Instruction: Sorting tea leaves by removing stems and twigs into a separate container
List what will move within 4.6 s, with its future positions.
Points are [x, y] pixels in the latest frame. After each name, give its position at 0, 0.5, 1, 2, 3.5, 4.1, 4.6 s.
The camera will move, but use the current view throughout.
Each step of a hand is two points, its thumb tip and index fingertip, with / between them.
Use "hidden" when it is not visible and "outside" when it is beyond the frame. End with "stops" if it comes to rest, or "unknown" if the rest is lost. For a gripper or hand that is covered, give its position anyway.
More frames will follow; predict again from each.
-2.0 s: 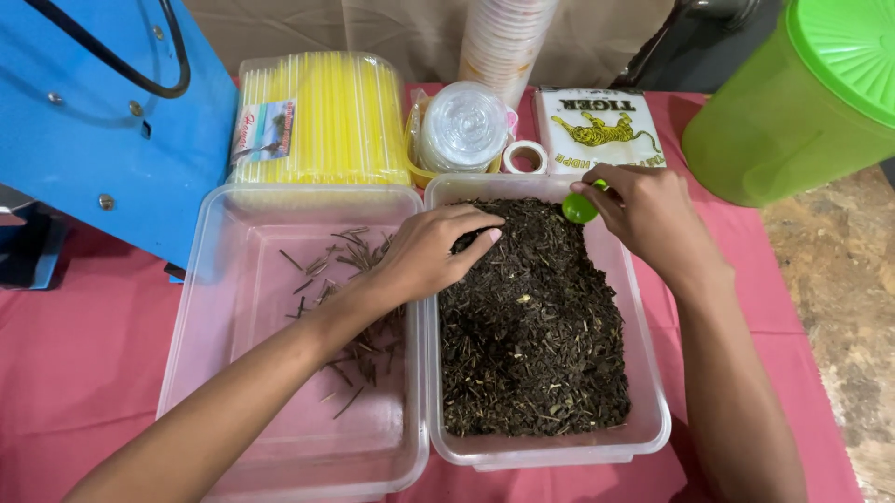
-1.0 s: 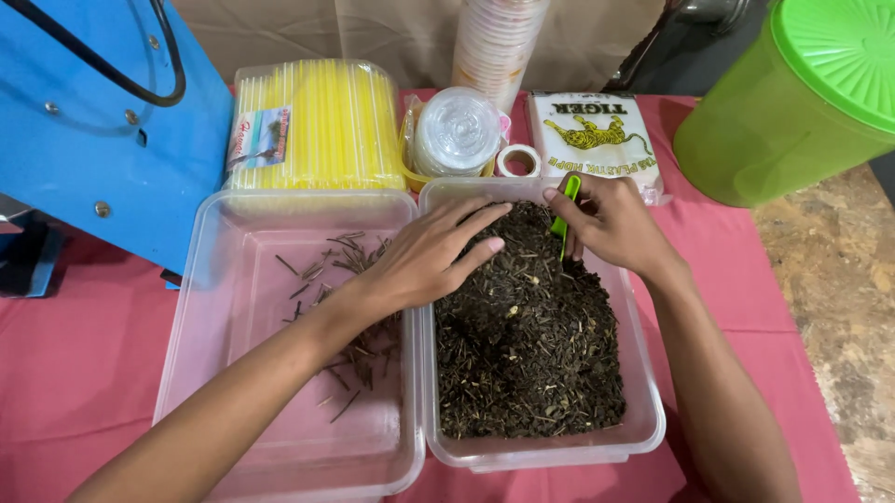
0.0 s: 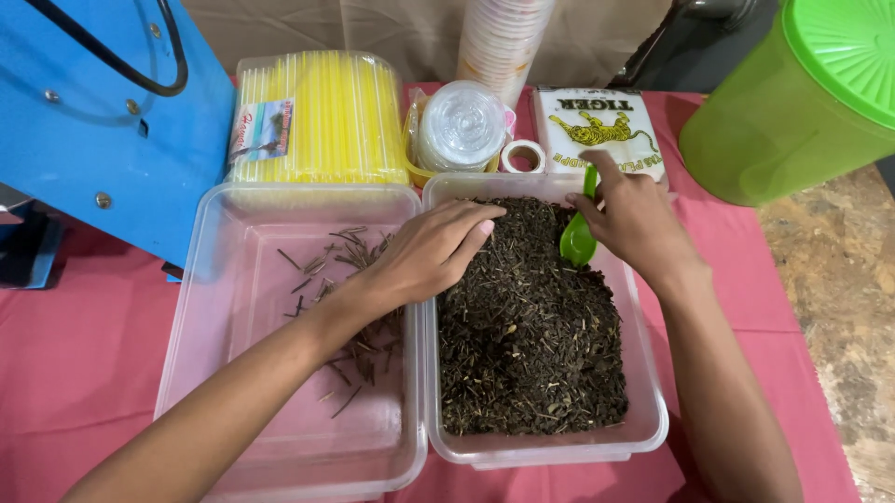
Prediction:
green plastic spoon: [582, 226] [569, 198] stops
left hand: [487, 225]/[505, 209] [460, 217]/[489, 200] [466, 222]/[488, 215] [461, 182]/[482, 207] [433, 234]/[473, 195] [440, 231]/[481, 211] [443, 228]/[488, 194]
right hand: [574, 203]/[579, 155] [527, 223]/[503, 205] [539, 239]/[536, 232] [532, 248]/[515, 227] [521, 247]/[506, 236] [539, 303]/[505, 243] [486, 228]/[478, 215]

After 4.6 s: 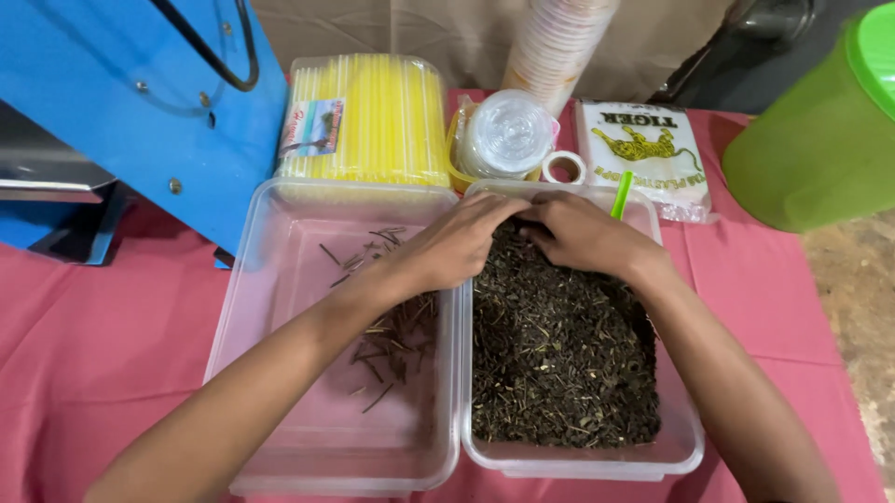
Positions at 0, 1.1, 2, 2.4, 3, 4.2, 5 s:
green plastic spoon: [618, 207] hidden [619, 225] [605, 221] [594, 206] [603, 219] [614, 395]
left hand: [484, 235]/[532, 204] [487, 223]/[516, 220] [498, 242]/[492, 239] [509, 240]/[501, 238] [519, 243]/[519, 247] [516, 234]/[529, 232] [522, 241]/[527, 233]
right hand: [525, 237]/[517, 224] [558, 210]/[545, 205] [616, 211]/[639, 220] [599, 225]/[592, 217] [592, 188]/[592, 191] [602, 216]/[589, 207] [599, 398]/[603, 395]

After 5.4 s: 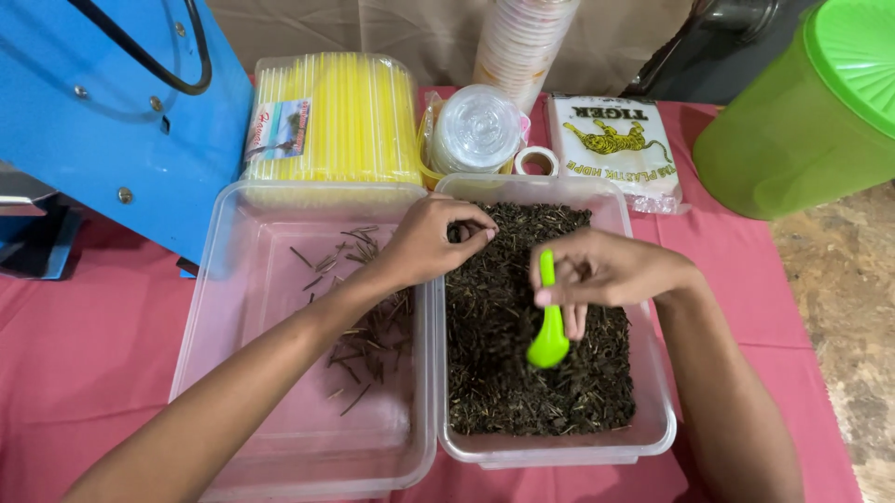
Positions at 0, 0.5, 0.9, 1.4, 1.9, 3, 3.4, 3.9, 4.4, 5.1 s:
green plastic spoon: [550, 319] [563, 215] [571, 386] [519, 317] [549, 228] [603, 299] [565, 257] [567, 209] [621, 201] [590, 224]
right hand: [548, 305]/[523, 301] [565, 196]/[556, 198] [581, 383]/[559, 401] [543, 310]/[515, 311] [568, 219]/[550, 215] [599, 307]/[596, 300] [567, 254]/[564, 237] [583, 190]/[587, 168] [645, 176]/[622, 138] [576, 213]/[562, 163]

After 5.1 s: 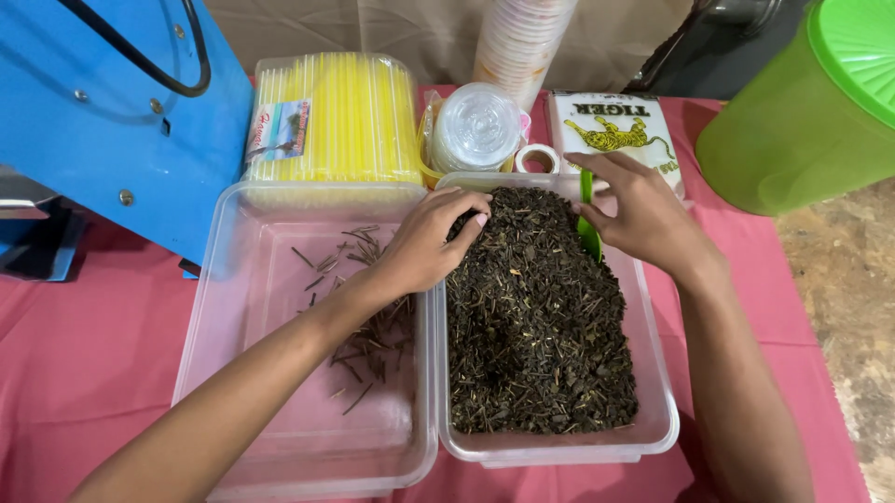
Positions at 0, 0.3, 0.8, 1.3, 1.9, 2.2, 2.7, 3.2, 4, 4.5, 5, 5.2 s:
green plastic spoon: [589, 221] [584, 203] stops
left hand: [479, 219]/[492, 215] [481, 224]/[491, 220] [490, 238]/[498, 234] [493, 238]/[506, 227] [503, 254]/[503, 234] [501, 248]/[500, 237] [487, 232]/[493, 224] [486, 229]/[498, 218] [478, 224]/[494, 213] [477, 224]/[495, 204] [485, 227]/[506, 223] [487, 230]/[506, 228]
right hand: [577, 211]/[563, 160] [536, 267]/[539, 233] [550, 229]/[540, 228] [530, 253]/[526, 246] [524, 231]/[506, 227] [523, 239]/[503, 232] [556, 243]/[555, 242] [519, 241]/[512, 213] [554, 226]/[549, 206] [559, 228]/[558, 218] [544, 238]/[538, 218] [546, 236]/[540, 223]

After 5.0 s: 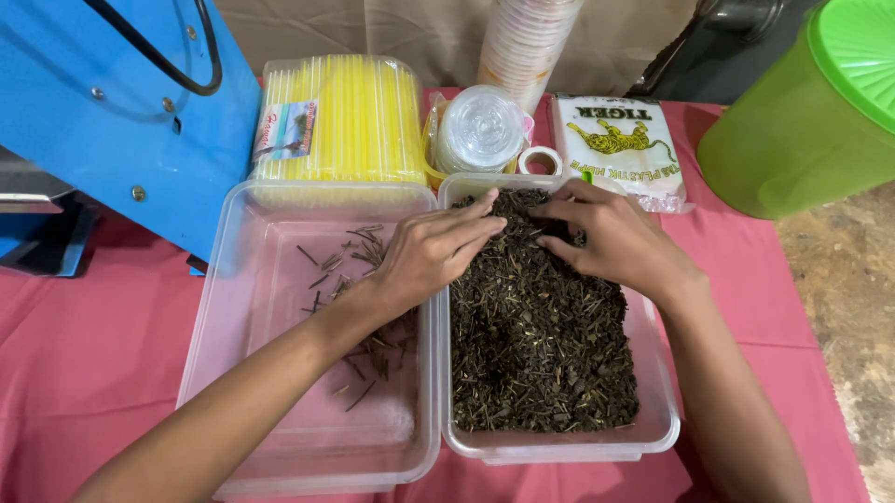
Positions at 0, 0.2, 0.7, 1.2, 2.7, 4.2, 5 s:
left hand: [486, 226]/[507, 223] [488, 229]/[507, 227] [483, 231]/[500, 227] [495, 235]/[505, 222] [497, 214]/[500, 196] [493, 215]/[496, 199] [495, 222]/[499, 205]
right hand: [545, 238]/[539, 218] [547, 235]/[541, 223] [538, 227]/[532, 220] [526, 233]/[513, 223] [504, 277]/[496, 264] [505, 228]/[509, 226] [512, 221]/[513, 219]

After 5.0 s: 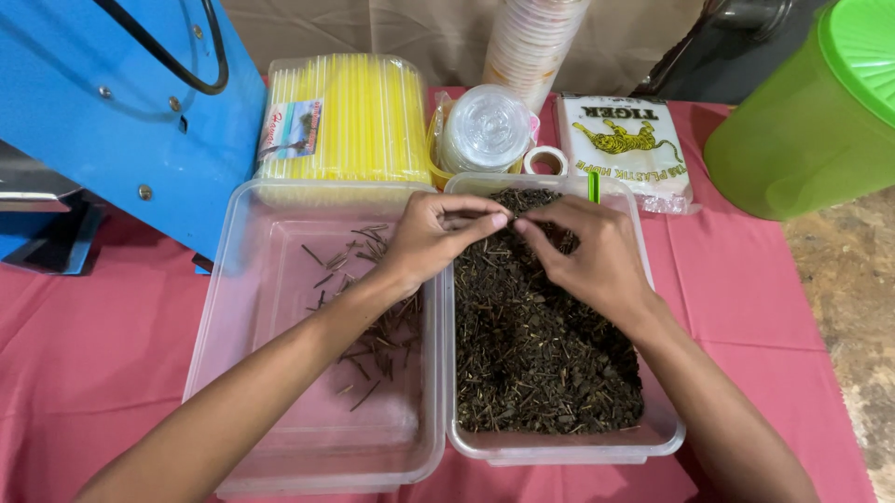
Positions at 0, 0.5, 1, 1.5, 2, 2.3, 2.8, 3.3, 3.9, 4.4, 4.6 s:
right hand: [519, 223]/[520, 221] [540, 227]/[532, 217] [569, 230]/[548, 206] [559, 213]/[552, 205] [542, 259]/[536, 243] [566, 249]/[564, 240] [566, 242]/[554, 222] [546, 244]/[534, 226] [545, 246]/[540, 230] [534, 235]/[524, 215] [526, 246]/[521, 232]

